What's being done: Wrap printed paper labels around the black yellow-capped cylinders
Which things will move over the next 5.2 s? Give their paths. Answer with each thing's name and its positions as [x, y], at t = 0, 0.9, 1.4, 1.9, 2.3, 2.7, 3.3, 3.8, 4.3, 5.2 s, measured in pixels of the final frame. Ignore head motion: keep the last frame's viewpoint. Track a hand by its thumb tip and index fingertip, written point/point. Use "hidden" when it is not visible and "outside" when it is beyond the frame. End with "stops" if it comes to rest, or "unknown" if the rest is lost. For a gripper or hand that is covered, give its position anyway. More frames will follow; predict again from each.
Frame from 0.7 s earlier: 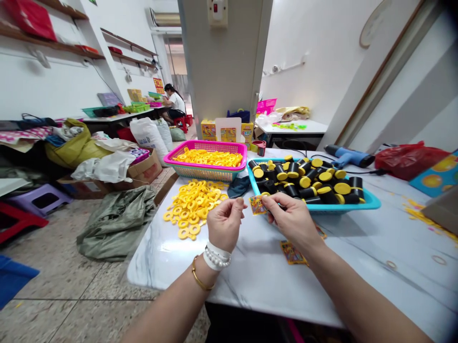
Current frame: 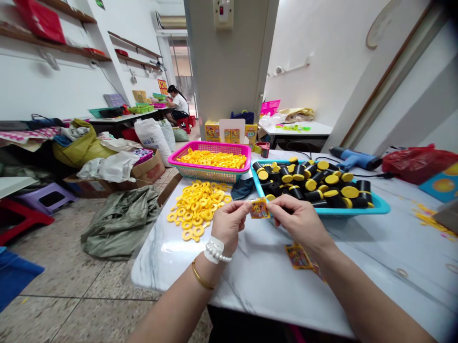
printed yellow paper label: [260, 210] [254, 204] [254, 206] [252, 206] [253, 208] [248, 207] [254, 211] [254, 205] [253, 209] [258, 217]
black yellow-capped cylinder: hidden [276, 198] [271, 201] [265, 205] [263, 209] [261, 210] [258, 210] [258, 205] [255, 209] [261, 218]
left hand: [254, 203]/[250, 207] [251, 203]/[249, 204] [251, 203]/[251, 205] [252, 204]/[250, 206] [249, 200]/[246, 205] [257, 204]/[255, 200] [255, 205]/[256, 210] [258, 207]/[257, 192] [266, 217]/[264, 206] [254, 202]/[258, 218]
right hand: [266, 205]/[267, 214] [277, 203]/[272, 188] [275, 205]/[274, 190] [270, 211]/[268, 198] [263, 216]/[265, 206] [266, 218]/[265, 203] [261, 217]/[257, 205] [262, 214]/[267, 205] [261, 215]/[262, 211] [262, 219]/[259, 210]

